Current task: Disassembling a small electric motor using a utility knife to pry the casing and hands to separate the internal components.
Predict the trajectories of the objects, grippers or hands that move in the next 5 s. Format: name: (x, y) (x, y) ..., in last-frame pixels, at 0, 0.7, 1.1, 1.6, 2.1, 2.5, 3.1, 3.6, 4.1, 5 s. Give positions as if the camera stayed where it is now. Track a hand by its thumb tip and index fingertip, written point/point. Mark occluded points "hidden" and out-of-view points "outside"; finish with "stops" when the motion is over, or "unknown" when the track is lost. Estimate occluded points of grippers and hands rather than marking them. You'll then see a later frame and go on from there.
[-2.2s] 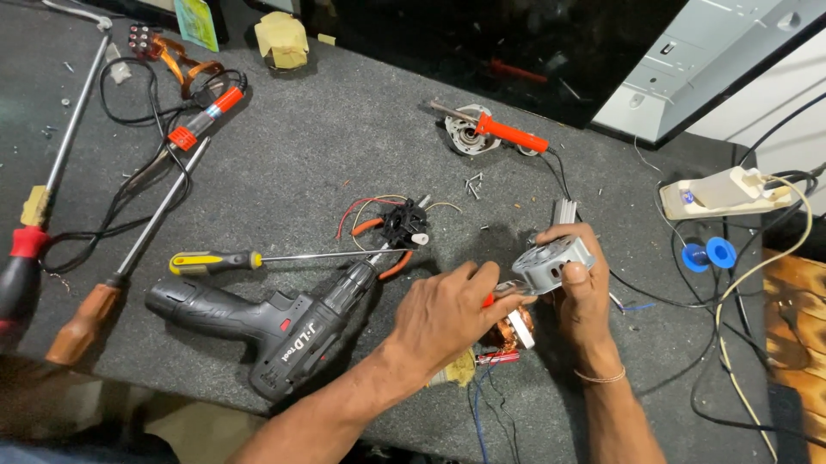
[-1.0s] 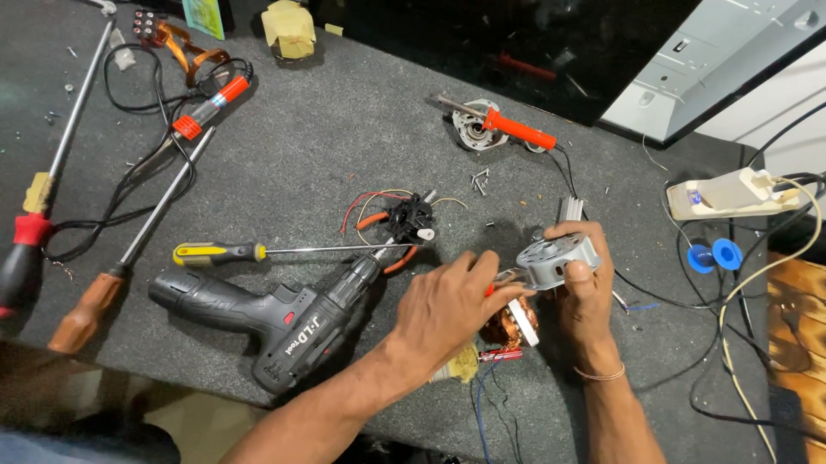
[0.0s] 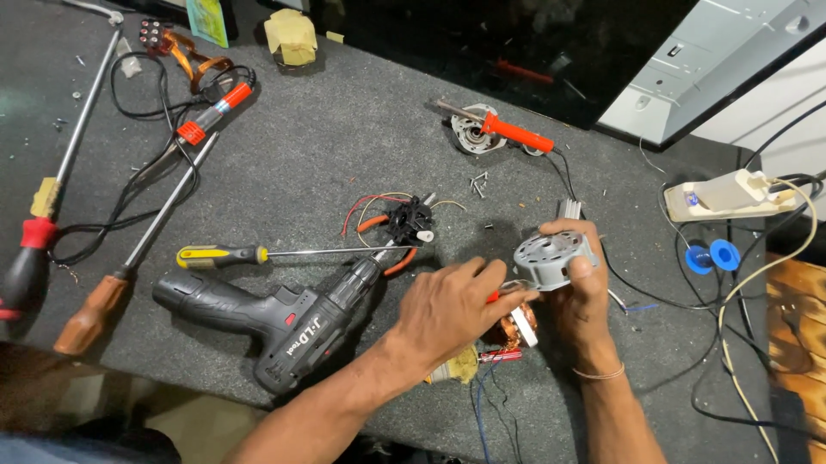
perforated silver motor end cover: (552, 260) (552, 245) (545, 244) (536, 254) (535, 251) (525, 251) stops
red utility knife: (493, 298) (481, 281) (483, 276) (474, 272) (459, 294) (459, 300) (455, 297) (453, 296) (466, 295) (468, 281)
left hand: (532, 291)/(492, 292) (524, 273)/(492, 286) (521, 267)/(492, 283) (514, 265)/(487, 274) (503, 244)/(498, 275) (500, 238)/(492, 273) (502, 241)/(490, 275) (503, 242)/(488, 276) (498, 240)/(486, 277) (509, 262)/(493, 281)
right hand: (578, 258)/(543, 224) (560, 287)/(569, 206) (556, 278)/(572, 202) (538, 293)/(547, 211) (579, 245)/(539, 200) (563, 242)/(519, 207) (559, 236)/(510, 208) (555, 237)/(504, 211) (549, 230)/(502, 217) (549, 238)/(504, 225)

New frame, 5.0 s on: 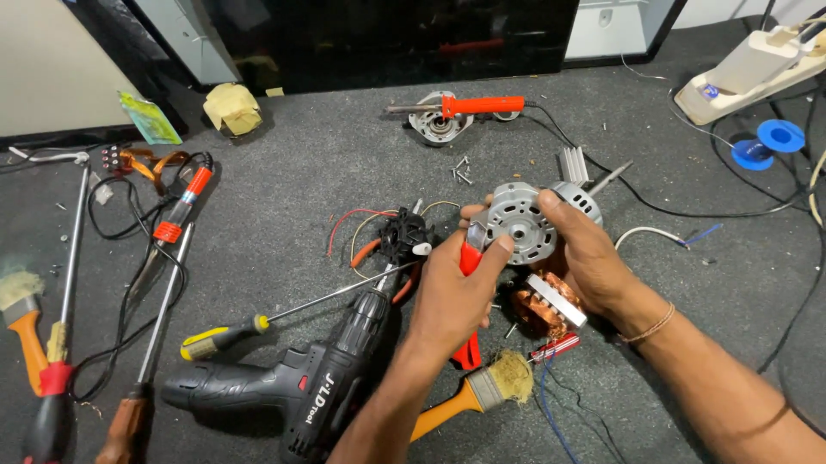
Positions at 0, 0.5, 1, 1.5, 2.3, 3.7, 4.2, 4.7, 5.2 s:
perforated silver motor end cover: (519, 224) (539, 205) (539, 223) (535, 228) (525, 246) (537, 199) (619, 167) (547, 219) (510, 254)
red utility knife: (470, 277) (492, 273) (495, 280) (494, 284) (471, 283) (464, 276) (486, 276) (455, 344) (455, 344)
copper-wound stator with wires: (550, 303) (550, 303) (550, 303) (550, 303) (550, 303) (550, 303) (550, 303) (548, 307) (515, 294)
left hand: (507, 239)/(499, 267) (542, 269)/(491, 280) (547, 271)/(501, 257) (542, 270)/(487, 275) (513, 248)/(475, 244) (511, 243)/(462, 274) (502, 259)/(472, 255) (587, 341)/(545, 284) (515, 244)/(552, 286)
right hand: (541, 196)/(490, 202) (577, 195)/(513, 175) (576, 220)/(506, 174) (569, 198)/(511, 170) (540, 261)/(494, 198) (574, 199)/(552, 186) (637, 170)/(626, 151) (530, 239)/(541, 201) (529, 266)/(503, 232)

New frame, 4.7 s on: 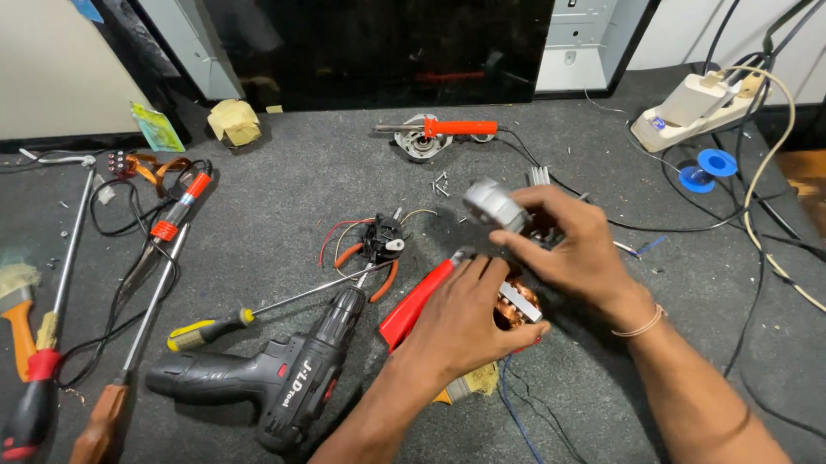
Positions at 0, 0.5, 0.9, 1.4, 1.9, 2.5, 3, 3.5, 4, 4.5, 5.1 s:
perforated silver motor end cover: (494, 206) (461, 233) (474, 223) stops
copper-wound stator with wires: (515, 304) (487, 293) (500, 292) (500, 273) (495, 248) (469, 255) (483, 240) (480, 248) (486, 248) stops
silver motor housing with rotor shaft: (545, 229) (545, 229) (545, 228) (560, 200) (537, 195) (506, 207) (486, 203) (481, 211) (479, 217) (478, 222) (479, 224)
left hand: (543, 328)/(508, 279) (481, 241)/(515, 281) (516, 299)/(504, 263) (528, 280)/(509, 260) (502, 259)/(477, 224) (468, 272)/(455, 225) (497, 269)/(461, 229) (453, 262)/(456, 218) (455, 258)/(457, 241) (477, 253)/(484, 254) (458, 255)/(468, 250)
right hand: (495, 237)/(503, 204) (493, 261)/(470, 228) (534, 197)/(555, 197) (560, 186)/(559, 190) (540, 176)/(534, 161) (504, 198)/(501, 177) (512, 203)/(484, 185) (515, 219)/(469, 197) (524, 211)/(465, 208) (527, 211)/(463, 215) (520, 216)/(466, 222)

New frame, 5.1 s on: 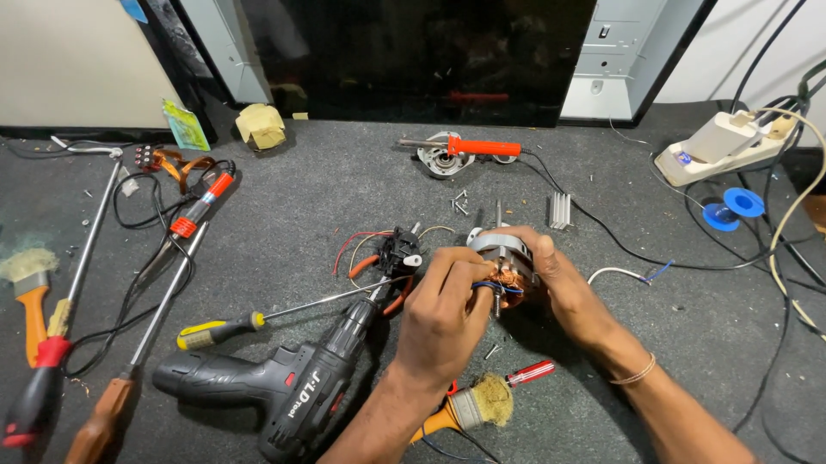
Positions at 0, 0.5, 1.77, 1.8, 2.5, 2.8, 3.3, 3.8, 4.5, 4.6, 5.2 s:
perforated silver motor end cover: (494, 243) (494, 243) (494, 243) (494, 243) (494, 243) (494, 243) (494, 243) (494, 243) (511, 247) (501, 237) (506, 229)
copper-wound stator with wires: (505, 277) (503, 274) (515, 265) (514, 265) (516, 256) (520, 243) (523, 237) (554, 221) (592, 205) (587, 205) (564, 215)
silver motor housing with rotor shaft: (499, 246) (501, 246) (504, 239) (503, 239) (510, 225) (523, 216) (533, 210) (544, 202) (582, 187) (580, 185) (559, 194)
left hand: (475, 276)/(487, 272) (466, 279)/(481, 270) (506, 279)/(484, 229) (506, 281)/(485, 230) (490, 261)/(484, 257) (528, 295)/(523, 277) (512, 283)/(520, 278) (580, 371)/(573, 324) (507, 285)/(495, 261) (501, 272)/(487, 257) (480, 192)/(468, 230)
right hand: (542, 242)/(484, 242) (488, 311)/(484, 240) (549, 235)/(496, 233) (543, 238)/(498, 236) (526, 233)/(522, 238) (538, 227)/(523, 216) (547, 233)/(553, 233) (586, 211)/(556, 205) (631, 190)/(598, 177) (625, 195)/(595, 181) (599, 203)/(569, 186)

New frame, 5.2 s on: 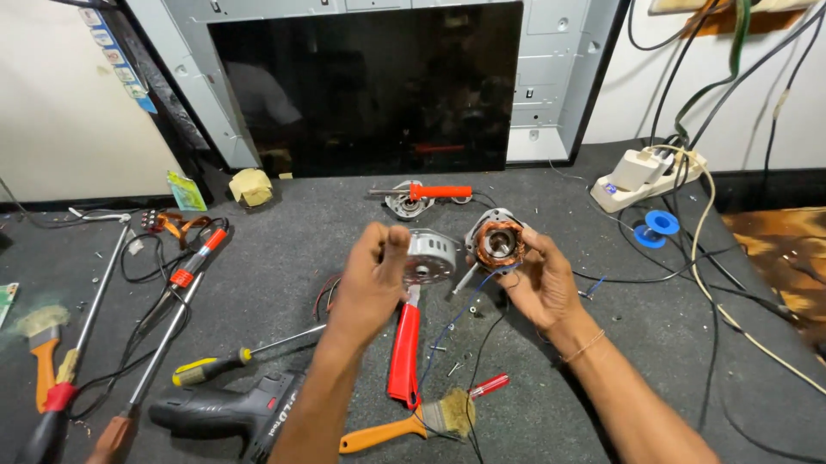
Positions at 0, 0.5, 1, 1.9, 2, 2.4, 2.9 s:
perforated silver motor end cover: (427, 255) (429, 274) (438, 255) stops
copper-wound stator with wires: (498, 244) (476, 260) (488, 257) stops
silver motor housing with rotor shaft: (492, 227) (471, 240) (484, 236) stops
left hand: (404, 228)/(407, 260) (400, 238)/(429, 279) (446, 263)/(425, 255) (413, 245)/(425, 258) stops
right hand: (522, 232)/(500, 220) (486, 250)/(483, 248) (500, 247)/(485, 230) stops

